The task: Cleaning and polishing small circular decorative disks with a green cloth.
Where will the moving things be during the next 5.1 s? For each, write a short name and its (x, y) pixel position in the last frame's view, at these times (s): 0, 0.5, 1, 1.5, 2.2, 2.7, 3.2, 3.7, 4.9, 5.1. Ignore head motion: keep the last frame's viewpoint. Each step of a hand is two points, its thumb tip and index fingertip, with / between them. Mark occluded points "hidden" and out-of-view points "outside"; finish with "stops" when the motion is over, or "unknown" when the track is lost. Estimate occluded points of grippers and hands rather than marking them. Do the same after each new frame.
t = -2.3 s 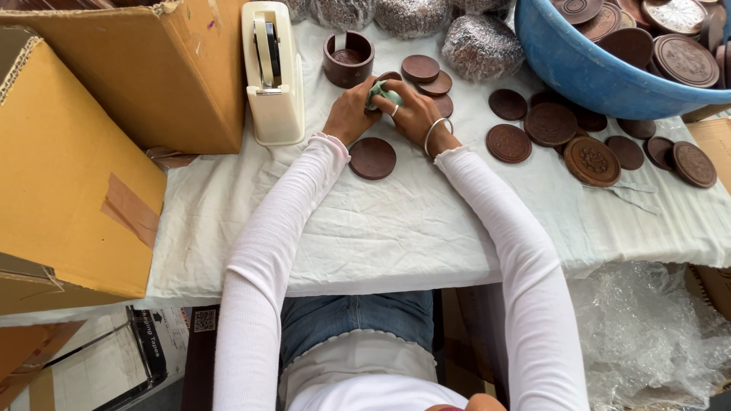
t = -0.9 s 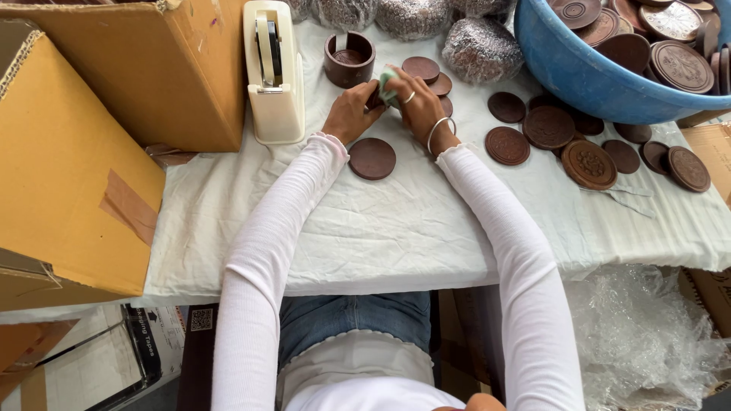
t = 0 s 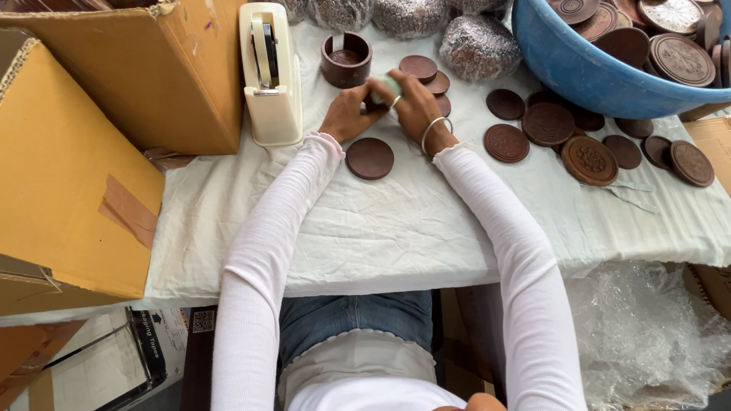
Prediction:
left hand: (386, 112)/(375, 99) (381, 108)/(374, 96) (376, 115)/(369, 102) (385, 110)/(377, 91) (381, 110)/(375, 95) (381, 111)/(374, 93) (383, 107)/(379, 93) (379, 109)/(376, 92) (379, 105)/(374, 86) (381, 71)/(385, 35)
right hand: (391, 96)/(370, 79) (386, 99)/(363, 80) (386, 103)/(360, 81) (390, 94)/(367, 75) (388, 104)/(381, 57) (390, 94)/(386, 57) (391, 99)/(371, 65) (390, 104)/(371, 63) (388, 95)/(386, 72) (391, 97)/(390, 75)

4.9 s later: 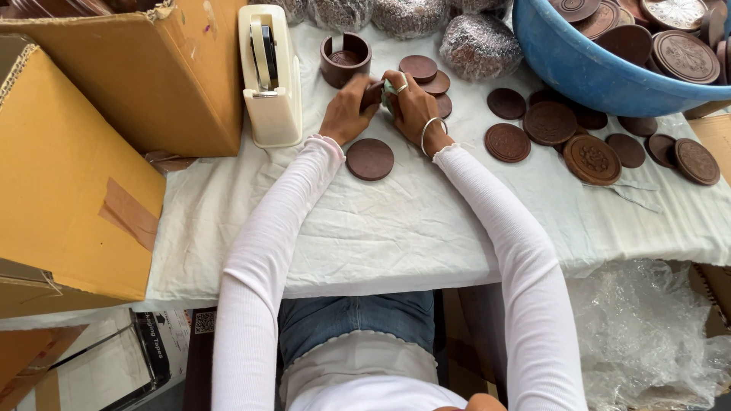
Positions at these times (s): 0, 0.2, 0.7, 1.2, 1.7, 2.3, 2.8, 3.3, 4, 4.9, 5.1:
green cloth: (387, 91) (393, 95) (384, 98) (382, 96) (381, 101) (377, 104) (375, 108) (398, 79) (390, 84) (363, 98) (380, 85)
carved brown wooden disk: (372, 95) (374, 90) (366, 97) (365, 93) (363, 98) (359, 100) (356, 108) (368, 92) (369, 91) (372, 88) (365, 92)
left hand: (380, 107)/(375, 88) (381, 73)/(385, 37) outside (431, 398)/(510, 399) (442, 381)/(501, 396) (375, 402)/(499, 404) (479, 205)/(509, 159) (365, 102)/(360, 86) (373, 111)/(370, 65) (372, 118)/(375, 67) (373, 118)/(373, 65)
right hand: (389, 96)/(386, 74) (392, 99)/(390, 77) (386, 104)/(382, 83) (385, 99)/(381, 82) (385, 105)/(380, 87) (382, 105)/(377, 87) (380, 111)/(375, 92) (383, 86)/(407, 54) (383, 87)/(394, 65) (368, 114)/(362, 95) (380, 91)/(383, 70)

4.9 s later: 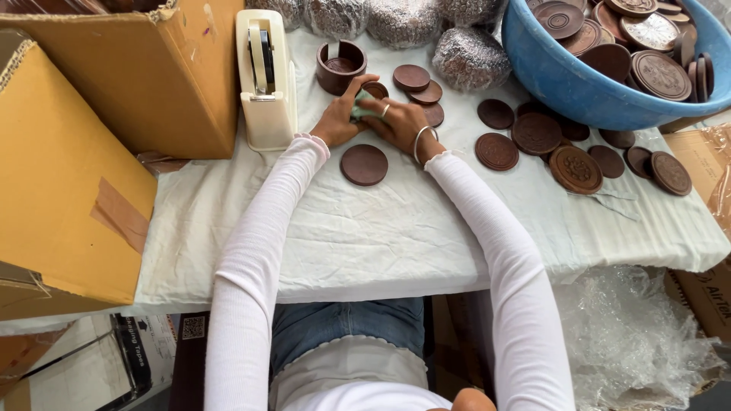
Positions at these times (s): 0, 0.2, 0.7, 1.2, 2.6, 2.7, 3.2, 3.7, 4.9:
green cloth: (362, 106) (379, 93) (366, 100) (366, 100) (383, 91) (381, 94) (367, 107) (379, 103) (385, 91)
right hand: (367, 122)/(361, 103) (379, 99)/(382, 79) (377, 118)/(363, 103) (378, 117)/(364, 83) (381, 99)/(391, 84) (378, 104)/(387, 88) (371, 121)/(370, 103) (378, 113)/(381, 96) (384, 100)/(391, 78)

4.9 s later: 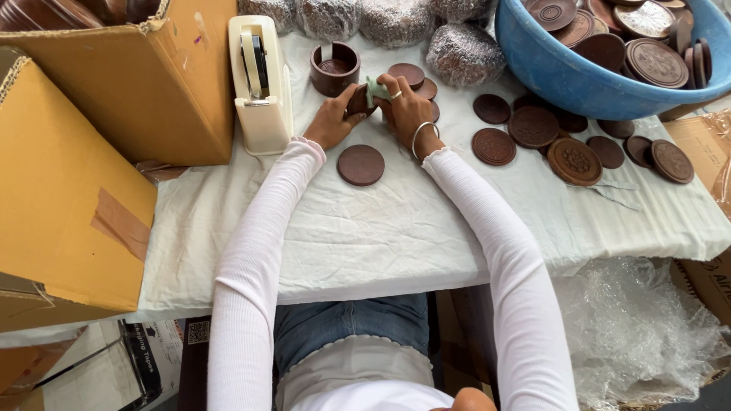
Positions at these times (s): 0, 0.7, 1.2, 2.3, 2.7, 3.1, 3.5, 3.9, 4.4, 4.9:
green cloth: (377, 91) (372, 92) (379, 102) (374, 104) (371, 102) (375, 102) (375, 98) (360, 93) (374, 94) (362, 82)
left hand: (364, 116)/(363, 88) (362, 115)/(361, 87) (361, 113)/(363, 89) (357, 101)/(355, 84) (361, 107)/(361, 92) stops
right hand: (376, 100)/(382, 78) (376, 101)/(376, 73) (377, 106)/(375, 79) (377, 95)/(382, 86) (372, 101)/(366, 73) (377, 99)/(375, 74) (377, 96)/(372, 72) (374, 103)/(353, 84) (377, 91)/(377, 71) (369, 100)/(352, 77)

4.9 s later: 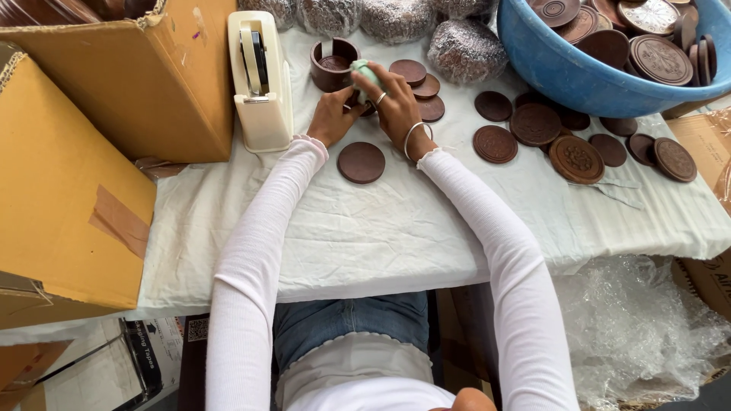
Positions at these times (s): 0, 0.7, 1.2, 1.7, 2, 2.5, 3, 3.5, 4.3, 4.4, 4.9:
green cloth: (364, 78) (373, 94) (361, 84) (363, 87) (377, 100) (367, 97) (365, 90) (378, 74) (363, 77) (359, 80) (376, 88)
carved brown wooden disk: (359, 99) (357, 95) (354, 102) (356, 100) (357, 95) (333, 47) (339, 54) stops
carved brown wooden disk: (361, 162) (361, 162) (361, 162) (361, 162) (361, 162) (361, 162) (361, 162) (362, 165) (359, 96) (356, 95) (363, 96)
left hand: (364, 106)/(360, 95) (366, 105)/(362, 90) (366, 112)/(360, 103) (366, 109)/(361, 94) (368, 106)/(357, 83) (336, 47)/(320, 23) (331, 62)/(325, 58) (378, 186)/(360, 143) (344, 74)/(355, 79) (344, 76)/(354, 79) (360, 79)/(366, 76)
right hand: (371, 96)/(354, 72) (377, 94)/(368, 63) (370, 102)/(352, 77) (373, 98)/(359, 73) (385, 101)/(376, 76) (379, 104)/(364, 83) (376, 103)/(361, 83) (369, 100)/(375, 80) (379, 91)/(369, 65) (366, 98)/(363, 71) (383, 103)/(370, 81)

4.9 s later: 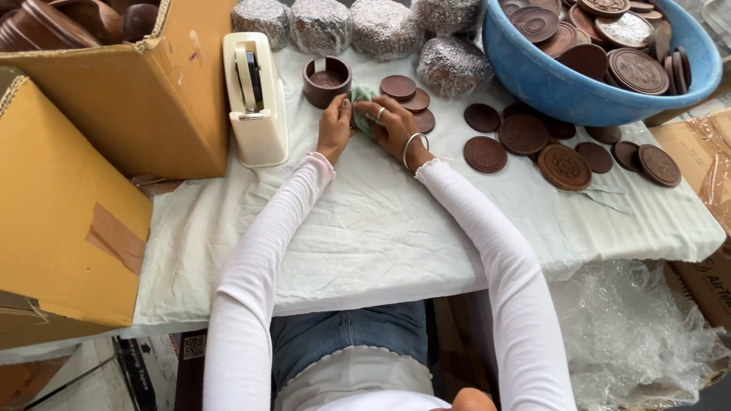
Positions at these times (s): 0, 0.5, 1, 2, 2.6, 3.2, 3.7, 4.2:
green cloth: (363, 108) (368, 106) (366, 105) (381, 119) (398, 120) (399, 122) (376, 118) (366, 109)
carved brown wooden disk: (351, 116) (354, 116) (343, 98) (352, 104) (357, 114) hidden hidden hidden
left hand: (348, 99)/(354, 96) (348, 97)/(357, 92) (337, 96)/(342, 90) (353, 105)/(346, 94) (364, 109)/(355, 96) (382, 98)/(381, 96) (370, 88)/(352, 92) (348, 75)/(341, 81)
right hand: (371, 122)/(358, 103) (376, 125)/(372, 79) (363, 129)/(363, 101) (420, 75)/(429, 59) (420, 83)/(417, 76) (402, 92)/(403, 76) (405, 85)/(402, 53) (405, 90)/(409, 83)

